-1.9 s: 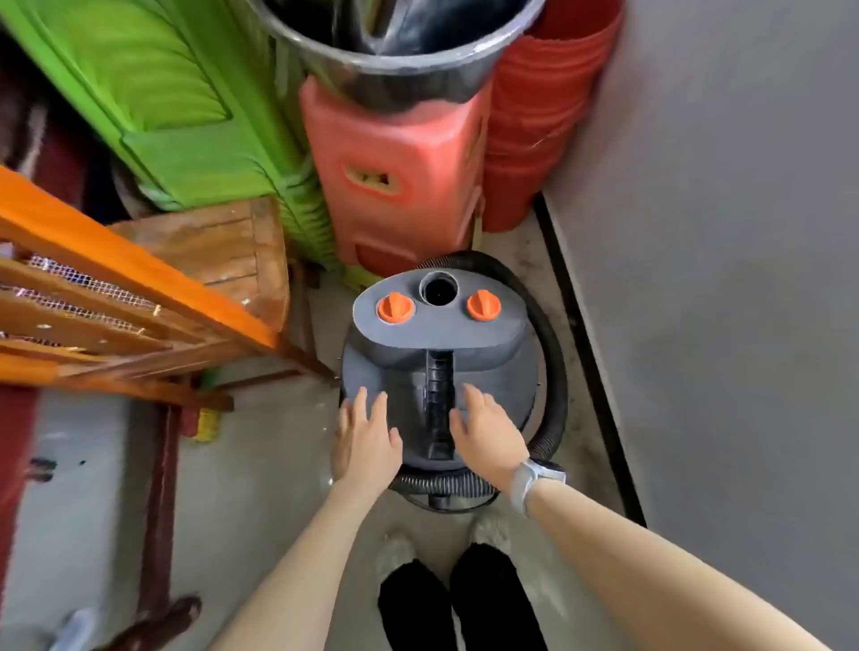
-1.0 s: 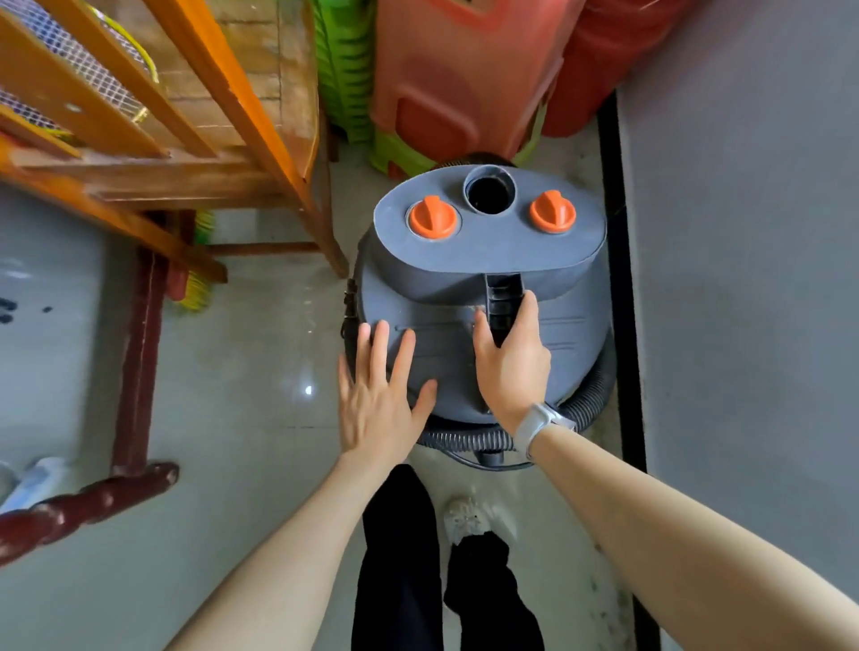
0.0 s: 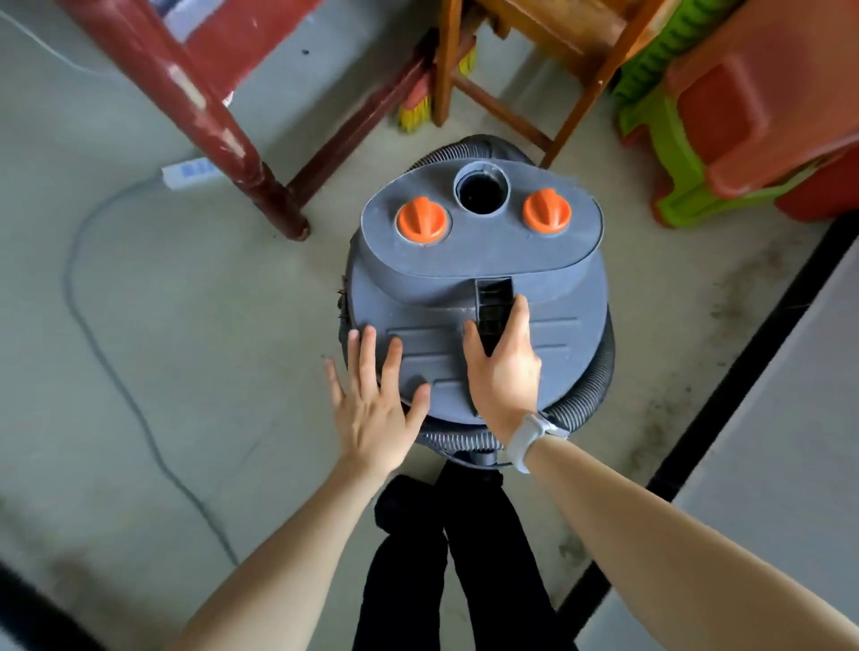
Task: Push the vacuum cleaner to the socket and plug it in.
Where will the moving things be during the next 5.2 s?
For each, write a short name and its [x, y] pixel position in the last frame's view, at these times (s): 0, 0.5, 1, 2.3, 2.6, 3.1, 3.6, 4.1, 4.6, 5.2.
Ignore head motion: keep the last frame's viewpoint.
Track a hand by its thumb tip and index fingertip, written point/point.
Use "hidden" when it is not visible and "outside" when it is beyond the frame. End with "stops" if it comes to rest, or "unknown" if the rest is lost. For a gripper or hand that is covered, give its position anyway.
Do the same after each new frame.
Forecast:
grey canister vacuum cleaner: [478, 295] [295, 403] [87, 422] outside stops
black power cord with plug: [476, 464] [476, 464] [476, 464] [476, 464] [476, 464] [476, 464] outside outside outside [2, 349]
left hand: [420, 382]/[391, 341] [266, 501]/[217, 468] [121, 522]/[72, 515] outside outside outside outside outside [6, 415]/outside outside/[18, 359]
right hand: [469, 318]/[512, 288] [267, 454]/[308, 395] [40, 480]/[68, 405] outside outside [33, 355]/outside [6, 393]/outside outside outside outside/[6, 327]

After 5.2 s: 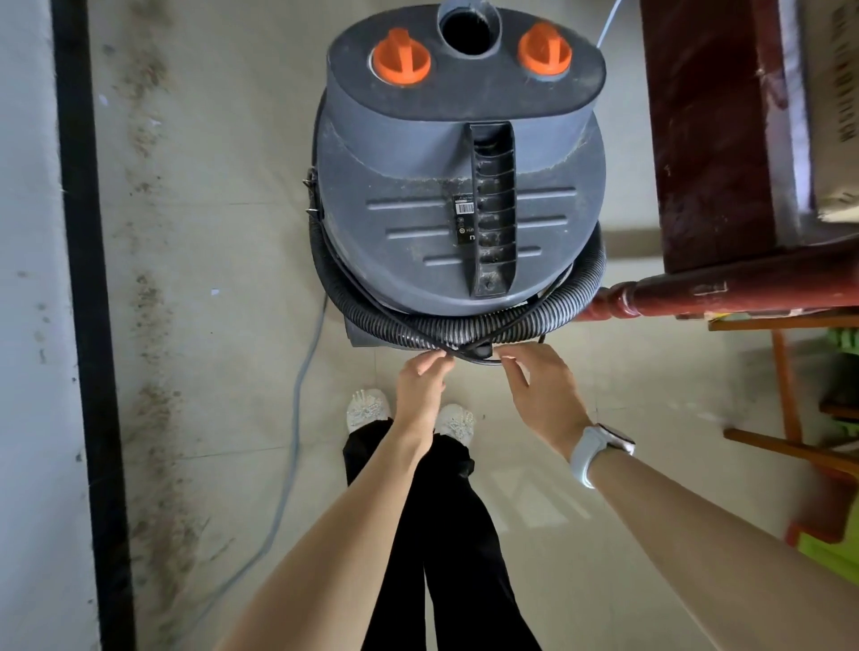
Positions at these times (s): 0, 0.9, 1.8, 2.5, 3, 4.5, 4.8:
black power cord with plug: [470, 356] [640, 322] [499, 219] [544, 230] [539, 320] hidden outside
left hand: [449, 363]/[447, 352] [539, 369]/[520, 347] [470, 267]/[482, 258] [530, 261]/[551, 255] [469, 322]/[482, 312] unknown
right hand: [505, 353]/[495, 350] [676, 251]/[668, 251] [531, 329]/[505, 315] [480, 364]/[493, 325] [498, 329]/[496, 335] unknown

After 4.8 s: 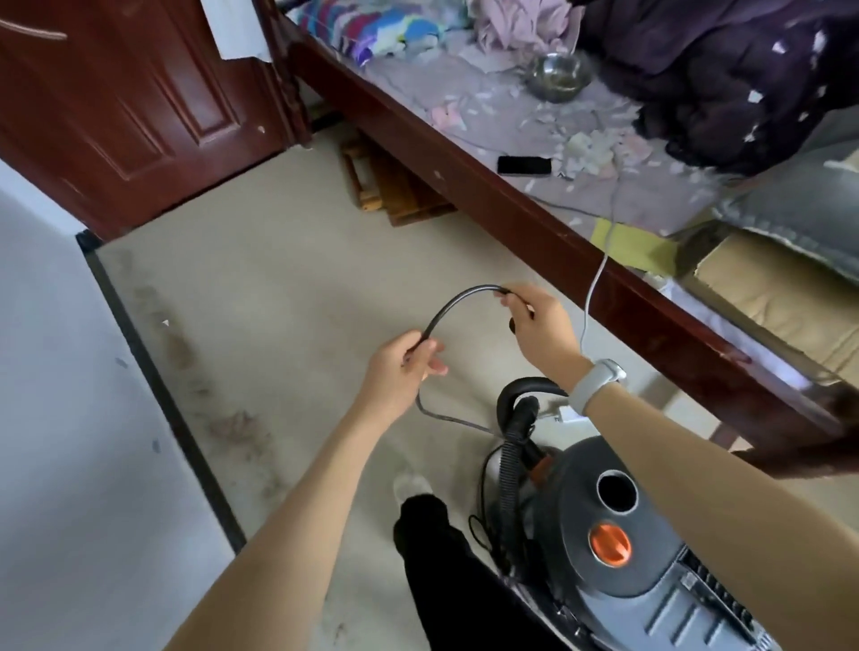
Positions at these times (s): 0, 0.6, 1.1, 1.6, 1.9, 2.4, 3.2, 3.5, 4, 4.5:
black power cord with plug: [454, 299] [503, 214] [541, 325] [554, 396] [555, 393] [518, 376] [484, 365] [475, 362] [490, 359] [509, 368]
left hand: [428, 342]/[441, 354] [509, 207]/[512, 212] [561, 304]/[568, 313] [566, 344]/[566, 347] [543, 327]/[545, 333] [528, 353]/[533, 361] [477, 354]/[476, 357] [491, 354]/[490, 362] [491, 359]/[484, 360] [487, 351]/[490, 356]
right hand: [509, 296]/[492, 294] [477, 269]/[473, 261] [494, 326]/[510, 322] [543, 387]/[546, 386] [541, 379]/[554, 386] [489, 362]/[496, 360] [511, 379]/[514, 374] [503, 366]/[498, 360] [490, 378]/[492, 379] [499, 375]/[501, 374]

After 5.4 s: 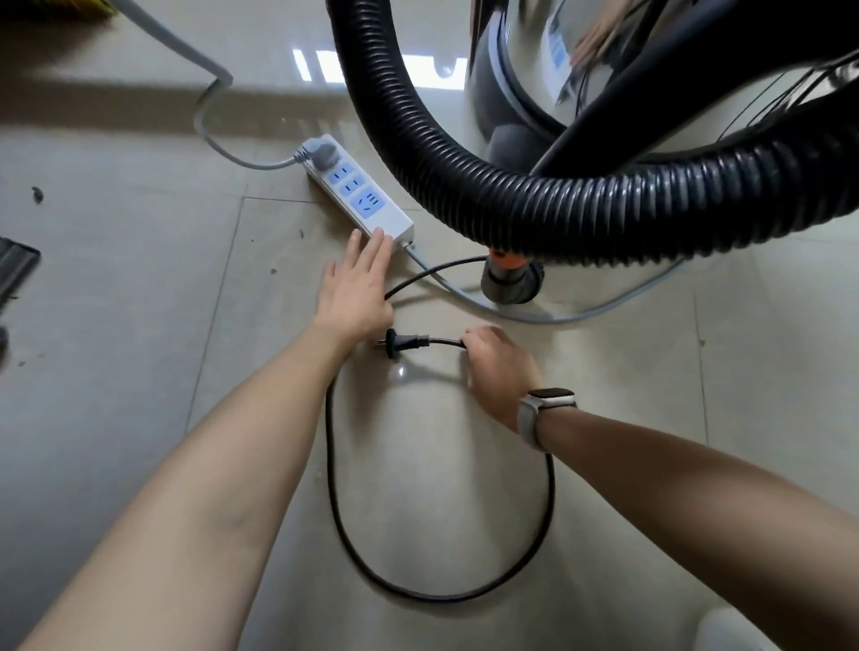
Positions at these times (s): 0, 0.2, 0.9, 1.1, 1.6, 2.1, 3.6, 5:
black power cord with plug: [436, 342] [444, 340] [451, 355] [442, 349] [369, 389] [376, 429] [382, 407] [471, 378]
white power strip: [357, 192] [357, 221] [328, 284] [316, 332] [318, 371] [325, 370] [363, 393] [273, 393]
light grey cable with plug: [215, 78] [215, 78] [215, 78] [215, 78] [215, 78] [239, 384] [268, 285] outside
left hand: [376, 295]/[384, 232] [383, 320]/[383, 263] [362, 321]/[365, 273] [344, 366]/[349, 316] [346, 454]/[330, 421] [165, 406]/[193, 412] [319, 379]/[220, 320] [412, 453]/[398, 386]
right hand: [478, 352]/[466, 344] [468, 358]/[459, 338] [461, 345]/[458, 345] [444, 346]/[446, 335] [376, 386]/[378, 377] [391, 417]/[374, 406] [390, 392]/[405, 404] [545, 430]/[525, 421]

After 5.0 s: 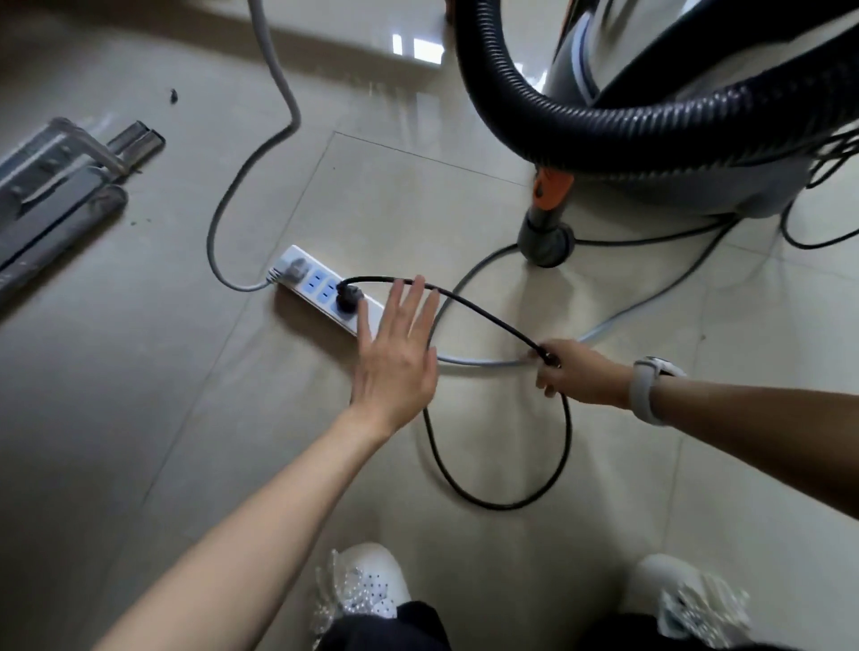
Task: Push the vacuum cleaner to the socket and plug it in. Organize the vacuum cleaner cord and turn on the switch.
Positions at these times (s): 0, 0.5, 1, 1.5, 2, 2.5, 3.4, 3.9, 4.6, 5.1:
black power cord with plug: [490, 315] [411, 359] [509, 320] [721, 85] [721, 85] [721, 85] [721, 85] outside outside outside
black ribbed vacuum hose with nozzle: [631, 138] [631, 138] [631, 138] [672, 158] outside outside outside outside outside outside
left hand: [428, 348]/[430, 293] [396, 387]/[402, 393] [528, 192]/[519, 187] outside unknown
right hand: [543, 369]/[528, 363] [530, 391]/[510, 373] [700, 113]/[656, 115] outside unknown

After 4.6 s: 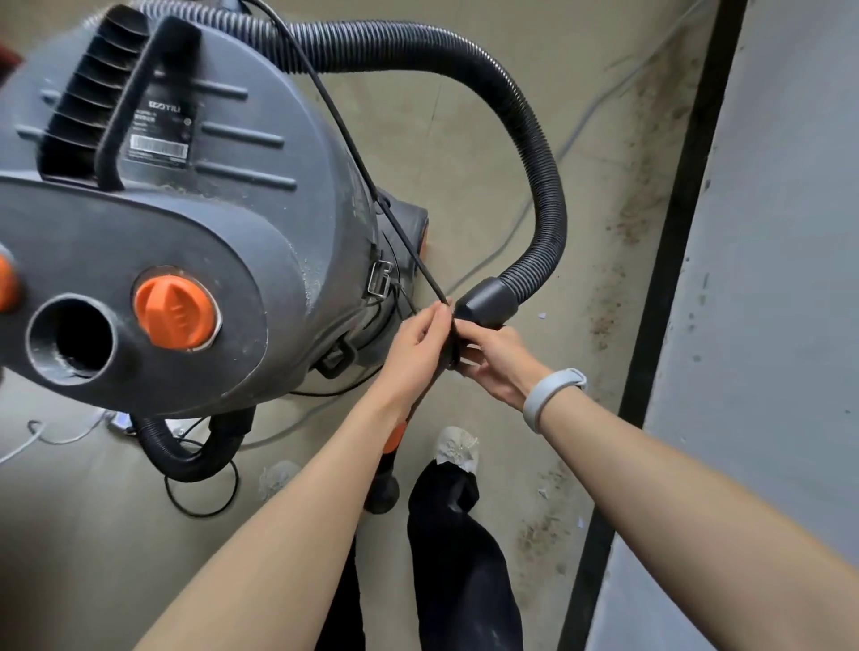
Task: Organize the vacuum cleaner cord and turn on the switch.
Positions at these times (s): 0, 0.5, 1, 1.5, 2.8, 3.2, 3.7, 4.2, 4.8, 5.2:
black power cord with plug: [427, 275] [396, 271] [458, 256] [366, 253] [160, 62] [141, 22] outside outside outside [249, 4]
black ribbed vacuum hose with nozzle: [483, 306] [575, 200] outside outside outside outside outside outside outside outside
left hand: [448, 307]/[470, 311] [416, 300]/[433, 301] [425, 193]/[424, 167] outside [104, 34]/[118, 32] outside outside outside [177, 23]/outside outside
right hand: [445, 326]/[441, 320] [527, 222]/[547, 214] [600, 72]/[651, 15] outside outside outside outside outside outside outside/[264, 8]

